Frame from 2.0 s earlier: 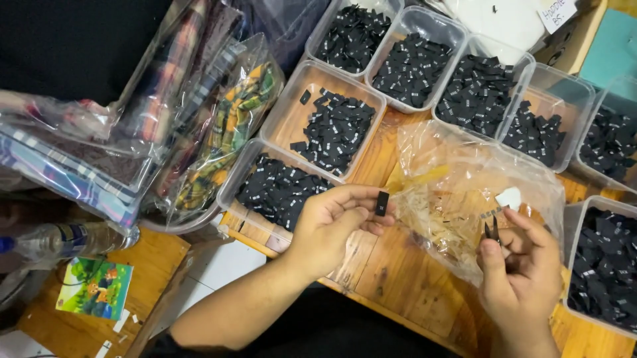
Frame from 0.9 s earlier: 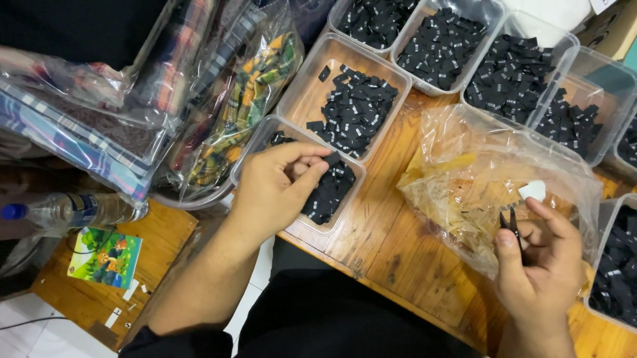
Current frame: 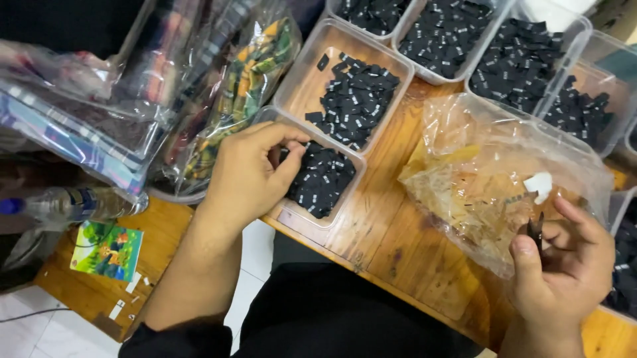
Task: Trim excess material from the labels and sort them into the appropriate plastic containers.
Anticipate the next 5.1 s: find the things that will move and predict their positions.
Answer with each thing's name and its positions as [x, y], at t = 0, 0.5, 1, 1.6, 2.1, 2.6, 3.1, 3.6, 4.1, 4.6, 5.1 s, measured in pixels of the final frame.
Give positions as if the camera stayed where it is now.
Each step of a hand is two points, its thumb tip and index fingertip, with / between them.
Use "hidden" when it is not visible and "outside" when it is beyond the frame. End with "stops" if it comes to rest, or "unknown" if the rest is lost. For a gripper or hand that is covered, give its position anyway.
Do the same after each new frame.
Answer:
black thread snips: [535, 233] [539, 231] [542, 231] [540, 229] [536, 231] [523, 232] [514, 231] [502, 224] [498, 225] [496, 228] [495, 232]
left hand: [299, 148]/[309, 140] [326, 195]/[321, 175] [321, 177]/[331, 167] [288, 168]/[303, 157] [287, 165]/[297, 169] [295, 167]/[294, 177] [306, 155]/[307, 164] [374, 28]/[379, 28] [367, 35]/[384, 27] [370, 24]/[391, 22] [395, 33]/[408, 31]
right hand: [520, 233]/[564, 206] [525, 230]/[563, 202] [529, 231]/[567, 205] [525, 229]/[558, 204] [521, 229]/[558, 201] [509, 229]/[546, 199] [502, 228]/[531, 199] [489, 222]/[516, 192] [480, 222]/[508, 194] [475, 226]/[504, 196] [476, 231]/[506, 200]

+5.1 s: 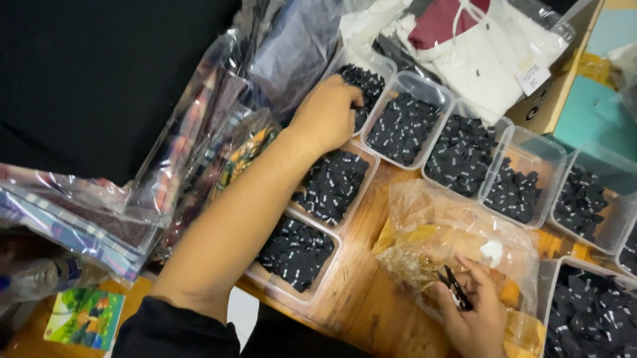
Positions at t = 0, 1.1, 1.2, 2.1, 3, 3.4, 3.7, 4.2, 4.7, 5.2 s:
black thread snips: [455, 287] [450, 302] [452, 302] [448, 302] stops
left hand: [348, 110]/[360, 108] [295, 217]/[300, 203] [306, 201]/[311, 187] [320, 164]/[321, 169] [328, 164]/[360, 159] [298, 182]/[324, 176] [314, 188]/[314, 180] [315, 171]/[322, 173] [337, 121]/[342, 121] [344, 193]/[353, 155]
right hand: [437, 286]/[461, 255] [436, 297]/[458, 270] [435, 298]/[458, 270] [429, 299]/[452, 269] [433, 299]/[453, 269] [430, 300]/[451, 271] [427, 301]/[449, 270] [427, 302]/[450, 270] [430, 303]/[452, 269] [428, 300]/[447, 268]

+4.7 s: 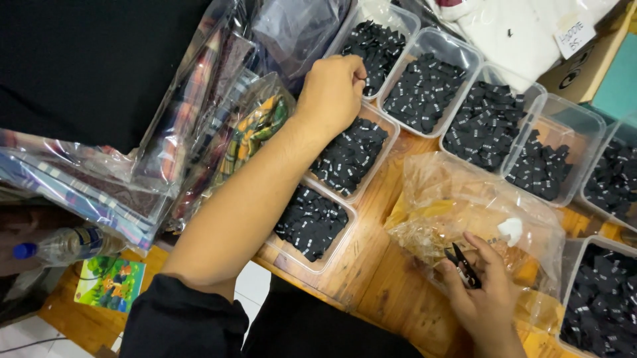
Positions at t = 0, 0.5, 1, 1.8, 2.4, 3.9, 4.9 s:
black thread snips: [462, 266] [460, 263] [461, 263] [461, 261] [471, 266] [484, 273] [532, 356]
left hand: [356, 84]/[362, 83] [363, 157]/[372, 118] [348, 139]/[364, 127] [316, 122]/[332, 110] [278, 150]/[288, 139] [323, 199]/[338, 192] [398, 292]/[403, 293]
right hand: [444, 265]/[468, 233] [442, 263]/[463, 232] [443, 259]/[465, 231] [443, 260]/[464, 231] [459, 261]/[484, 240] [473, 261]/[491, 256] [519, 327]/[515, 316]

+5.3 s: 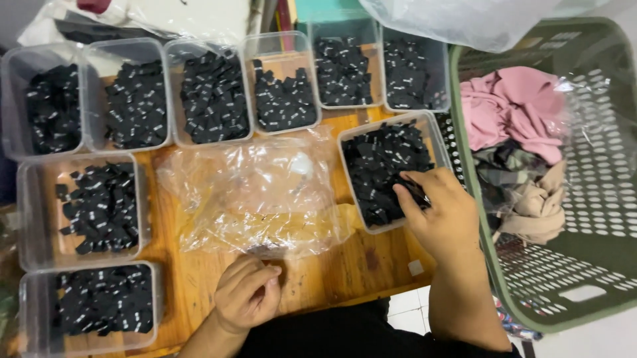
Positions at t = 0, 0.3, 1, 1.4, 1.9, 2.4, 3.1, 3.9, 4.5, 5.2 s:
black thread snips: [418, 195] [417, 193] [424, 214] [346, 256] [329, 216] [317, 215] stops
small black label: hidden hidden [393, 191] [302, 251] [289, 213] [287, 209] [294, 209] stops
left hand: [275, 272]/[279, 271] [277, 273]/[285, 274] [256, 275]/[272, 275] [283, 249]/[290, 231] [286, 214]/[285, 207] [285, 207]/[284, 195] [293, 209]/[293, 199] [298, 210]/[299, 204] stops
right hand: [400, 186]/[405, 173] [396, 182]/[401, 179] [403, 186]/[395, 189] [315, 252]/[307, 247] [314, 217]/[314, 198] [319, 220]/[308, 199] [314, 220]/[310, 202] [318, 221]/[316, 206] stops

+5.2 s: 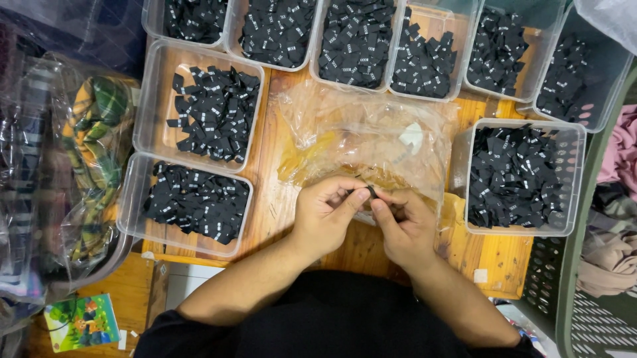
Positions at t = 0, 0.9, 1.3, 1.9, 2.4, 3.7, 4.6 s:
black thread snips: [377, 198] [379, 198] [380, 199] [381, 200] [381, 198] [390, 195] [408, 205]
left hand: [368, 189]/[371, 185] [362, 183]/[366, 175] [365, 185]/[366, 178] [369, 190]/[371, 183] [367, 189]/[369, 182] [371, 192]/[368, 177] [376, 200]/[369, 204]
right hand: [377, 202]/[376, 192] [377, 202]/[379, 187] [377, 201]/[378, 187] [378, 201]/[380, 189] [381, 201]/[383, 189] [390, 199]/[393, 180] [388, 195]/[385, 187]

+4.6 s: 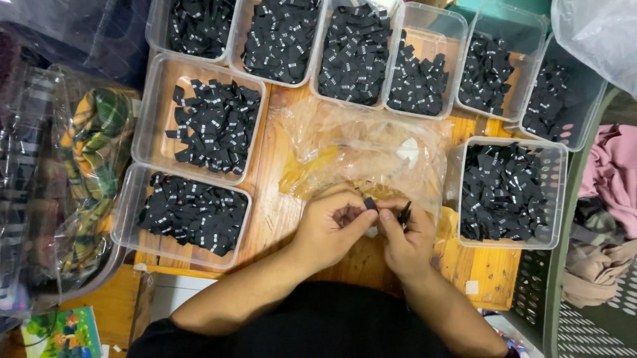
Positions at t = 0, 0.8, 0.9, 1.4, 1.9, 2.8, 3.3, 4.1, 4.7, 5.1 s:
black thread snips: [404, 215] [401, 215] [400, 214] [401, 209] [399, 207] [376, 210] stops
left hand: [374, 209]/[367, 213] [367, 197]/[370, 190] [371, 200]/[373, 192] [375, 209]/[376, 202] [368, 203]/[370, 197] stops
right hand: [384, 205]/[381, 197] [380, 209]/[380, 200] [376, 208]/[379, 198] [383, 204]/[381, 204] [384, 209]/[380, 202] [376, 214]/[372, 204] stops

